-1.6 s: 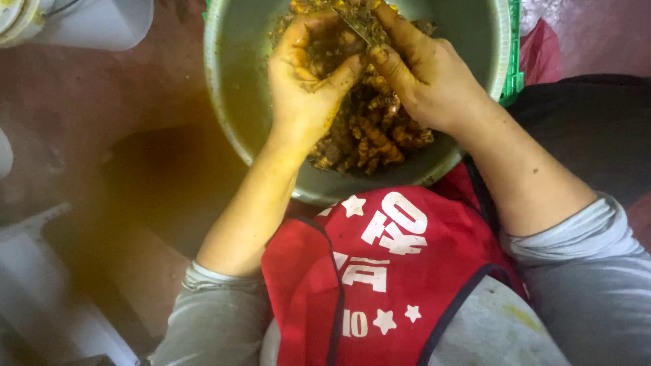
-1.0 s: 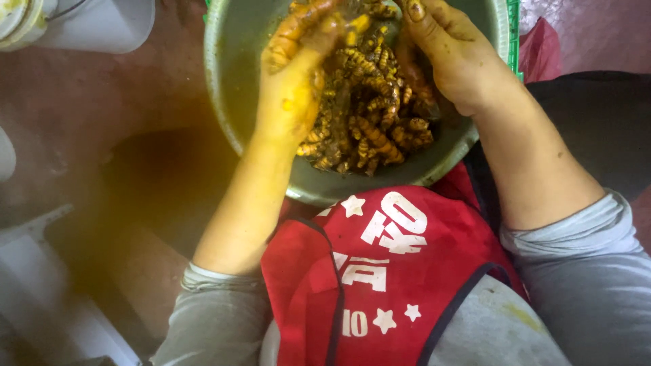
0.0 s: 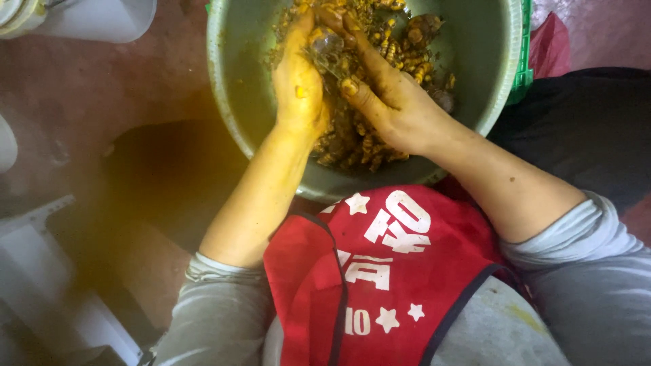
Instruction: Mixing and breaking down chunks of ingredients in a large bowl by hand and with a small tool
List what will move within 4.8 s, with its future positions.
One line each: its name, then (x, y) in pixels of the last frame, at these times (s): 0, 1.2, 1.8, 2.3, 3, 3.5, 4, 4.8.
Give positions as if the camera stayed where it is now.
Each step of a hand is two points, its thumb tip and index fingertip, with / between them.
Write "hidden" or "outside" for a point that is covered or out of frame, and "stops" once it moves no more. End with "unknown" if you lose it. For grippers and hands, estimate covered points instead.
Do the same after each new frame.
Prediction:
small metal knife: (334, 69) (326, 65) (323, 54) (349, 47) (342, 26) (344, 61) (355, 25) (338, 63)
knobby turmeric root: (325, 47) (323, 44) (320, 49) (330, 40) (334, 39) (337, 38) (346, 48) (339, 46)
left hand: (311, 31)/(309, 13) (302, 15)/(316, 9) (291, 34)/(288, 11) (305, 4)/outside (321, 20)/(331, 48) (322, 11)/outside (326, 21)/(354, 47) (328, 34)/(335, 14)
right hand: (348, 85)/(350, 23) (348, 78)/(344, 20) (345, 73)/(340, 42) (365, 63)/(353, 19) (361, 50)/(342, 50) (365, 71)/(366, 7) (368, 43)/(343, 35) (354, 79)/(361, 10)

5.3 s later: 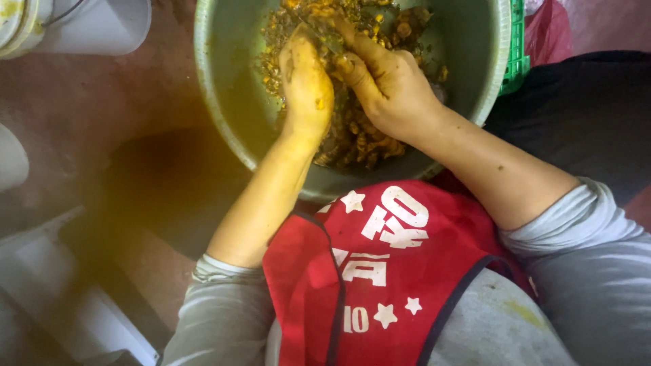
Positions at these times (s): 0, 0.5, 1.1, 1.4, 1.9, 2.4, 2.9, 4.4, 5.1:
small metal knife: (325, 47) (321, 53) (324, 47) (332, 43) (342, 34) (380, 3) (337, 50) (335, 50) (333, 42)
knobby turmeric root: (328, 49) (327, 43) (323, 38) (328, 44) (328, 57) (316, 37) (330, 48) (321, 31) (330, 57)
left hand: (311, 29)/(341, 13) (305, 24)/(337, 31) (292, 23)/(315, 41) (303, 25)/(329, 34) (303, 27)/(329, 34) (292, 1)/outside (300, 8)/outside outside/(331, 21) (317, 22)/(334, 65)
right hand: (343, 61)/(339, 17) (341, 72)/(341, 23) (338, 62)/(327, 9) (344, 58)/(331, 14) (351, 51)/(338, 28) (379, 16)/(369, 66) (346, 66)/(353, 4) (352, 64)/(344, 3) (352, 58)/(329, 17)

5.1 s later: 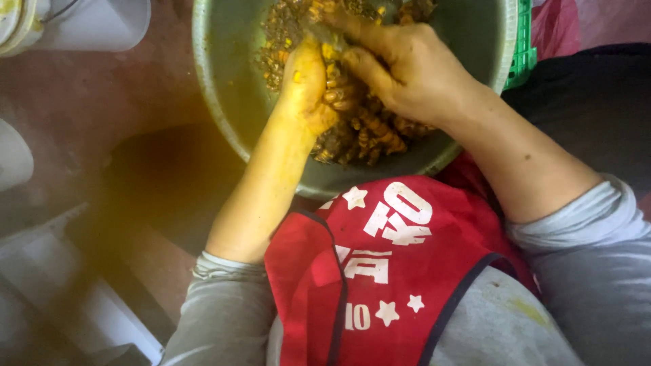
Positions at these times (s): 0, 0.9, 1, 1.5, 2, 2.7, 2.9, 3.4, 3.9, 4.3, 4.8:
small metal knife: (332, 40) (329, 59) (325, 45) (330, 60) (326, 39) (334, 45) (334, 50) (331, 56) (355, 8) (355, 17) (353, 27)
knobby turmeric root: (330, 55) (329, 51) (329, 59) (329, 48) (328, 53) (328, 34) (328, 39) (330, 46) (331, 42) (334, 41) (340, 53)
left hand: (315, 19)/(333, 63) (321, 28)/(333, 73) (316, 44)/(325, 75) (328, 15)/(335, 44) (320, 21)/(323, 38) outside/(327, 28) (320, 6)/(334, 40) (322, 17)/(335, 46) (324, 5)/outside (303, 6)/outside (323, 9)/(330, 53)
right hand: (351, 56)/(327, 14) (349, 74)/(328, 28) (350, 63)/(330, 27) (350, 72)/(326, 14) (343, 60)/(330, 14) (350, 56)/(336, 4) (355, 62)/(330, 6) (354, 69)/(331, 13) (366, 14)/(353, 6) (380, 13)/(384, 33) (342, 70)/(369, 42)

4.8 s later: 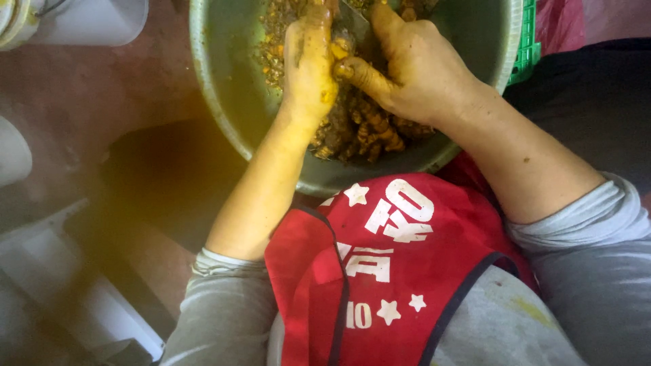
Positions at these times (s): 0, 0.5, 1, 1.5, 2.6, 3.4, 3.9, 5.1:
small metal knife: (354, 20) (349, 27) (346, 42) (354, 20) (349, 36) (344, 40) (340, 42) (344, 45)
knobby turmeric root: (341, 47) (335, 46) (338, 49) (342, 48) (340, 52) (330, 18) (329, 37) (328, 43)
left hand: (323, 1)/(330, 47) (332, 18)/(349, 37) (324, 13)/outside (302, 17)/outside (316, 24)/(312, 55) (305, 8)/outside (316, 27)/outside (308, 11)/(326, 1)
right hand: (343, 65)/(370, 35) (338, 67)/(370, 51) (347, 61)/(373, 63) (348, 59)/(365, 29) (348, 60)/(379, 62) (380, 3)/(388, 46) (352, 57)/(350, 4) (354, 59)/(342, 8)

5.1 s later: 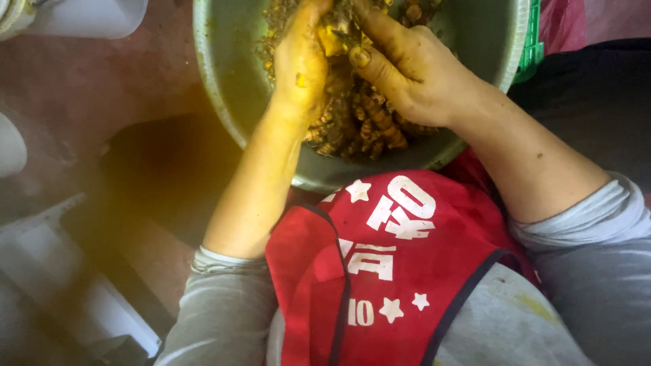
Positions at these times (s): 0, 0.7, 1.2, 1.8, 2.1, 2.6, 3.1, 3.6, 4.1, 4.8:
small metal knife: (350, 40) (352, 20) (351, 9) (347, 31) (350, 24) (344, 40) (343, 45) (359, 9) (345, 27) (344, 15)
knobby turmeric root: (333, 39) (332, 25) (333, 37) (337, 22) (337, 32) (337, 28) (338, 26) (347, 31) (329, 21) (327, 28)
left hand: (313, 5)/outside outside/(329, 34) (320, 1)/(333, 34) (322, 27)/outside (321, 24)/(329, 2) outside outside outside (306, 9)/(333, 2) (310, 5)/outside
right hand: (360, 54)/(348, 2) (360, 37)/(341, 7) (357, 29)/(341, 2) (354, 49)/(346, 4) (359, 43)/(354, 10) (356, 55)/(349, 4) (354, 61)/(349, 1) (365, 20)/(345, 23) (352, 50)/(349, 1) (353, 33)/(339, 0)

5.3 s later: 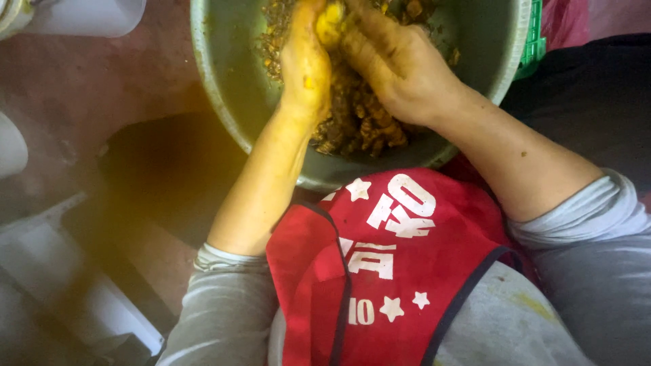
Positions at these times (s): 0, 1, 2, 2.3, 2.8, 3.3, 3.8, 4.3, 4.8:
small metal knife: (343, 19) (352, 3) (353, 6) (341, 18) (352, 6) (350, 9) (356, 8) (354, 13) (349, 20)
left hand: (312, 9)/outside outside/(336, 17) outside/(345, 23) outside/(331, 14) (324, 6)/(329, 36) outside/(324, 9) (326, 6)/(347, 12) (325, 15)/(346, 5) (323, 13)/outside
right hand: (349, 40)/(338, 6) (355, 13)/(333, 9) (356, 20)/(365, 38) (347, 32)/(339, 10) (352, 25)/(347, 27) (356, 21)/(337, 1) (358, 24)/(355, 28) (356, 31)/(352, 28) (349, 41)/(342, 24)

